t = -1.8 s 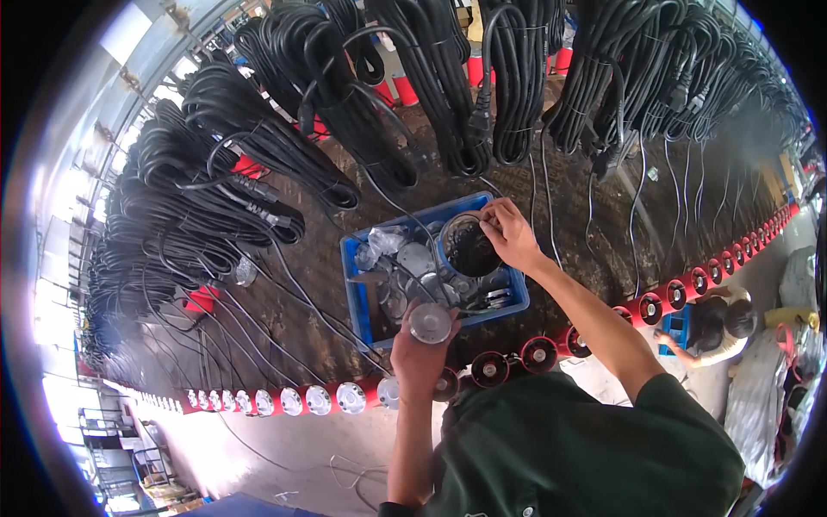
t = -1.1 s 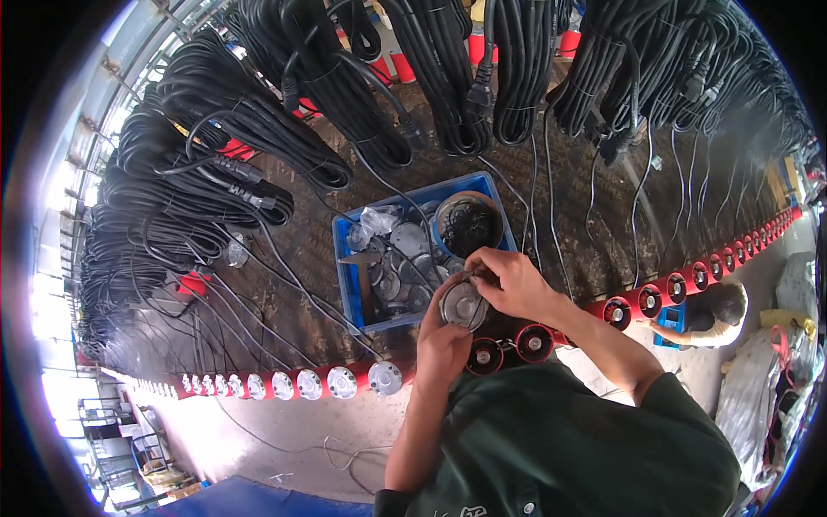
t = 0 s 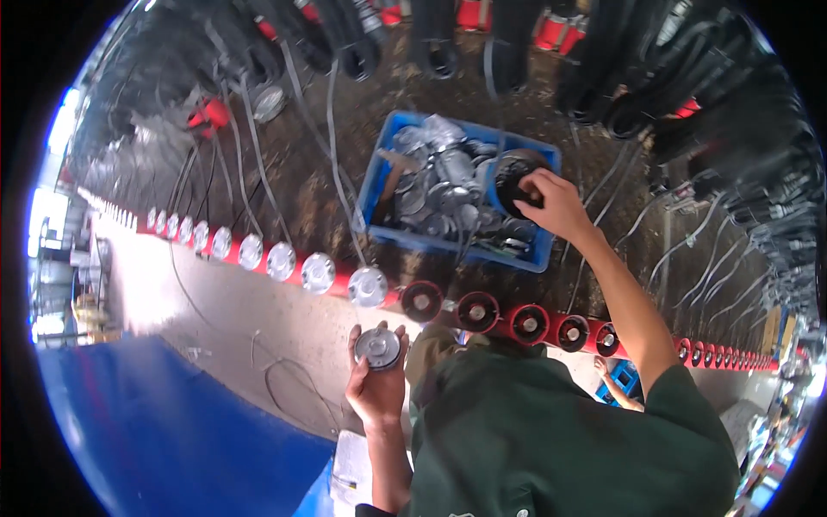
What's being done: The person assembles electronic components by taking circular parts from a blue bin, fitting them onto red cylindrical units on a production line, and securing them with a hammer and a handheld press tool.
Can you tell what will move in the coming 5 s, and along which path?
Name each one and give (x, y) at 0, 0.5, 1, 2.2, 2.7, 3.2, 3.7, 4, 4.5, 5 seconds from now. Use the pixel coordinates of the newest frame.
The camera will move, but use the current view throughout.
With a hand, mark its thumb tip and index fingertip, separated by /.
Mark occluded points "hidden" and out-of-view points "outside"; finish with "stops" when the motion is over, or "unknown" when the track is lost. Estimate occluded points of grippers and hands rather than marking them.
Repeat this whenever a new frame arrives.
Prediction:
round silver metal end cap: (377, 348) (381, 349) (381, 359) (389, 355) (389, 355) (393, 350) (424, 356) (436, 338) (430, 300) (432, 301)
left hand: (363, 364)/(355, 327) (369, 356)/(365, 328) (370, 362)/(366, 336) (376, 357)/(373, 333) (377, 356)/(373, 332) (375, 351)/(376, 327) (402, 342)/(427, 326) (409, 334)/(439, 322) (455, 317)/(399, 288) (455, 315)/(406, 286)
right hand: (519, 206)/(525, 189) (437, 305)/(436, 289) (435, 309)/(427, 291) (438, 307)/(435, 302) (436, 306)/(425, 291) (429, 314)/(418, 289) (449, 348)/(433, 344) (448, 332)/(440, 318) (443, 292)/(442, 282) (458, 285)/(450, 274)

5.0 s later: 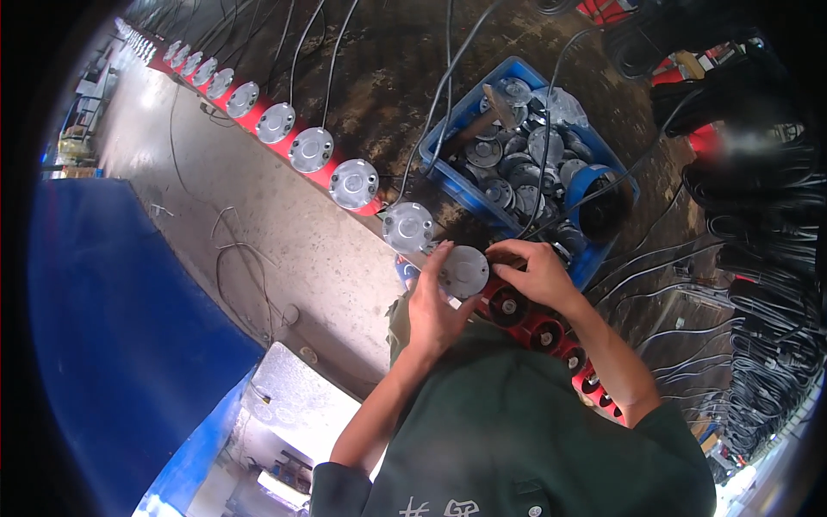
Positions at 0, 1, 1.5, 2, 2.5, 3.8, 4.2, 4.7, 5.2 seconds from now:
hammer with brown handle: (477, 124) (477, 124) (477, 124) (477, 124) (477, 124) (477, 124) (477, 124) (508, 126) (498, 296)
left hand: (480, 297)/(447, 246) (475, 296)/(448, 250) (473, 293)/(449, 249) (474, 293)/(450, 249) (474, 296)/(439, 249) (452, 280)/(432, 256) (478, 297)/(435, 244) (491, 289)/(459, 235) (485, 285)/(461, 238)
right hand: (497, 267)/(491, 251) (487, 277)/(481, 262) (486, 272)/(480, 263) (484, 275)/(481, 259) (477, 275)/(481, 253) (476, 275)/(471, 248) (491, 181)/(498, 160) (495, 117)/(503, 124) (503, 315)/(512, 301)

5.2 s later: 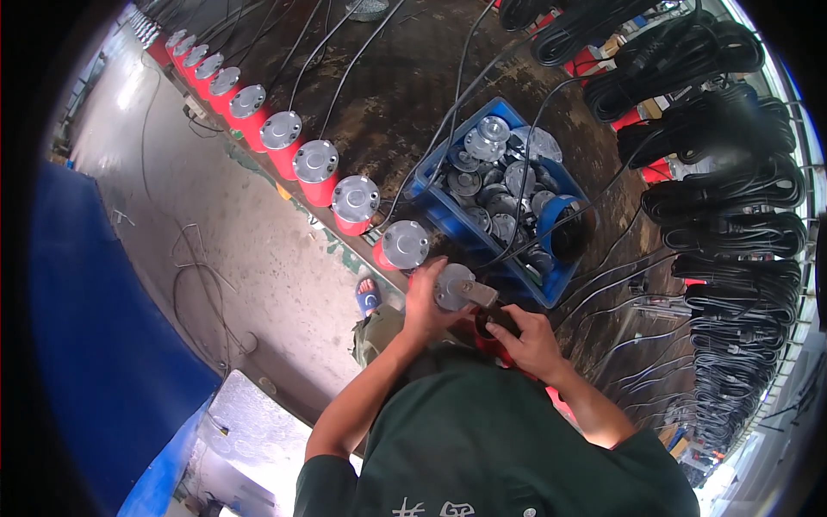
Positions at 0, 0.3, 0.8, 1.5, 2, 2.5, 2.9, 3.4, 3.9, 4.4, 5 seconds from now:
round silver metal end cap: (454, 287) (454, 286) (453, 286) (451, 287) (456, 287) (455, 287) (453, 287) (447, 285) (452, 284) (453, 283) (436, 278)
hammer with brown handle: (490, 306) (486, 305) (485, 297) (502, 292) (487, 307) (495, 304) (489, 298) (504, 299) (482, 293) (486, 182) (450, 184)
left hand: (464, 304)/(446, 259) (465, 305)/(442, 259) (465, 299)/(442, 255) (469, 300)/(442, 259) (471, 303)/(447, 261) (474, 311)/(445, 263) (475, 303)/(447, 258) (464, 301)/(437, 260) (473, 295)/(439, 253) (462, 294)/(438, 252) (441, 276)/(427, 259)
right hand: (489, 327)/(495, 314) (483, 323)/(489, 309) (487, 318)/(490, 306) (496, 318)/(499, 311) (487, 324)/(495, 316) (492, 329)/(498, 323) (488, 325)/(492, 319) (495, 322)/(498, 311) (492, 316)/(497, 303) (490, 227)/(487, 230) (569, 254)/(562, 248)

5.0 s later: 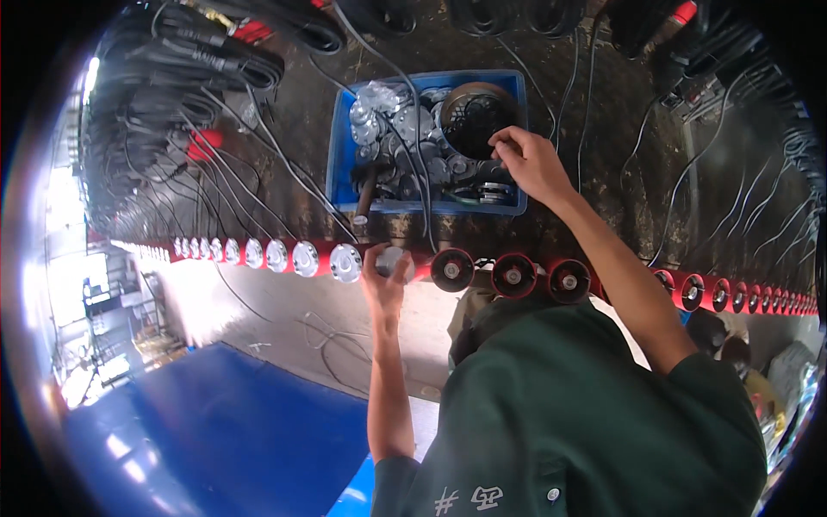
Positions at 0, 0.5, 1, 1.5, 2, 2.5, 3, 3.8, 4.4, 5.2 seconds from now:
round silver metal end cap: hidden hidden (396, 196) (398, 201) (472, 225) (459, 244) (416, 266) (399, 301) (399, 325) (404, 314)
thin black rubber O-ring: hidden hidden hidden hidden (470, 220) (468, 241) (416, 266) (399, 301) (399, 325) (404, 315)
left hand: (407, 255)/(392, 249) (394, 183)/(396, 174) (395, 218)/(398, 204) (405, 216)/(390, 171) (443, 235)/(462, 183) (466, 278)/(448, 209) (443, 289)/(390, 238) (392, 320)/(383, 277) (390, 336)/(383, 306) (394, 323)/(387, 294)
right hand: (498, 144)/(492, 143) (489, 125)/(485, 117) (489, 124)/(492, 118) (504, 125)/(508, 119) (477, 200)/(471, 186) (481, 212)/(481, 192) (462, 160)/(461, 145) (468, 116)/(470, 109) (464, 275)/(443, 261) (465, 276)/(446, 257)

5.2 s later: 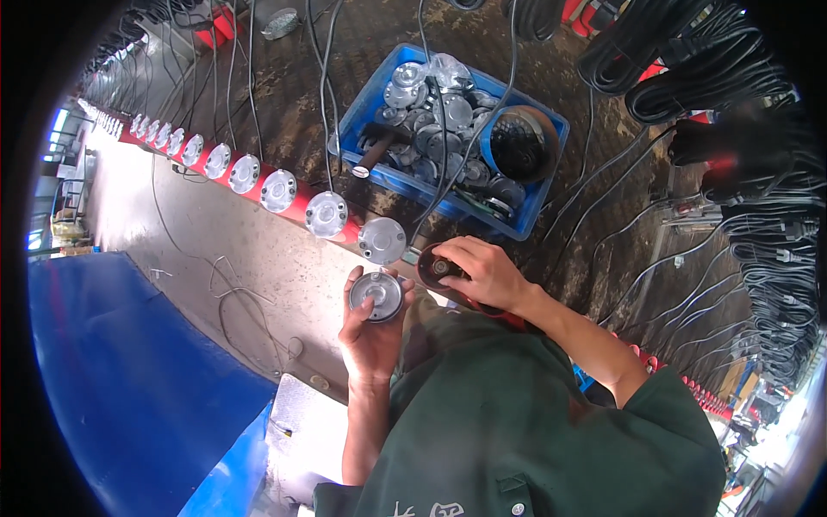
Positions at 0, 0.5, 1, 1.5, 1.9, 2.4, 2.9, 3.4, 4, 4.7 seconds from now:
round silver metal end cap: (376, 296) (420, 302) (448, 270) (440, 269) (443, 269) (442, 270) (440, 270) (450, 279) stops
left hand: (367, 302)/(360, 267) (405, 305)/(406, 280) (454, 307)/(416, 253) (457, 296)/(414, 244) (453, 294)/(435, 255) (454, 296)/(444, 266) (452, 287)/(419, 251) (472, 298)/(439, 255) (474, 296)/(455, 257) (452, 286)/(427, 252)
right hand: (447, 279)/(439, 253) (436, 331)/(437, 305) (470, 272)/(471, 260) (468, 266)/(468, 252) (471, 278)/(464, 257) (470, 273)/(463, 260) (426, 231)/(430, 233) (449, 241)/(440, 239) (454, 242)/(447, 236) (432, 242)/(433, 242)

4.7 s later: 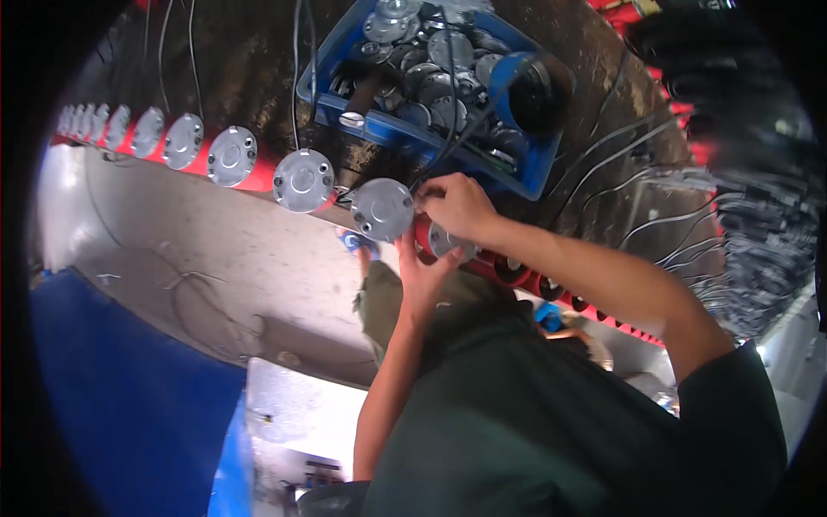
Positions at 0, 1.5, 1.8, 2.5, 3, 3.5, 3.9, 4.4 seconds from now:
round silver metal end cap: hidden hidden hidden (509, 173) (582, 264) (494, 278) (444, 320) (440, 314)
left hand: (447, 249)/(413, 212) (425, 63)/(433, 33) (435, 55)/(434, 48) (510, 191)/(485, 112) (581, 308)/(581, 215) (513, 313)/(456, 233) (436, 358)/(398, 288) (431, 336)/(407, 284)
right hand: (423, 200)/(421, 200) (557, 171)/(552, 167) (541, 112)/(543, 100) (612, 168)/(601, 160) (591, 226)/(598, 207) (535, 198)/(532, 179) (492, 98)/(490, 89) (552, 203)/(546, 202)

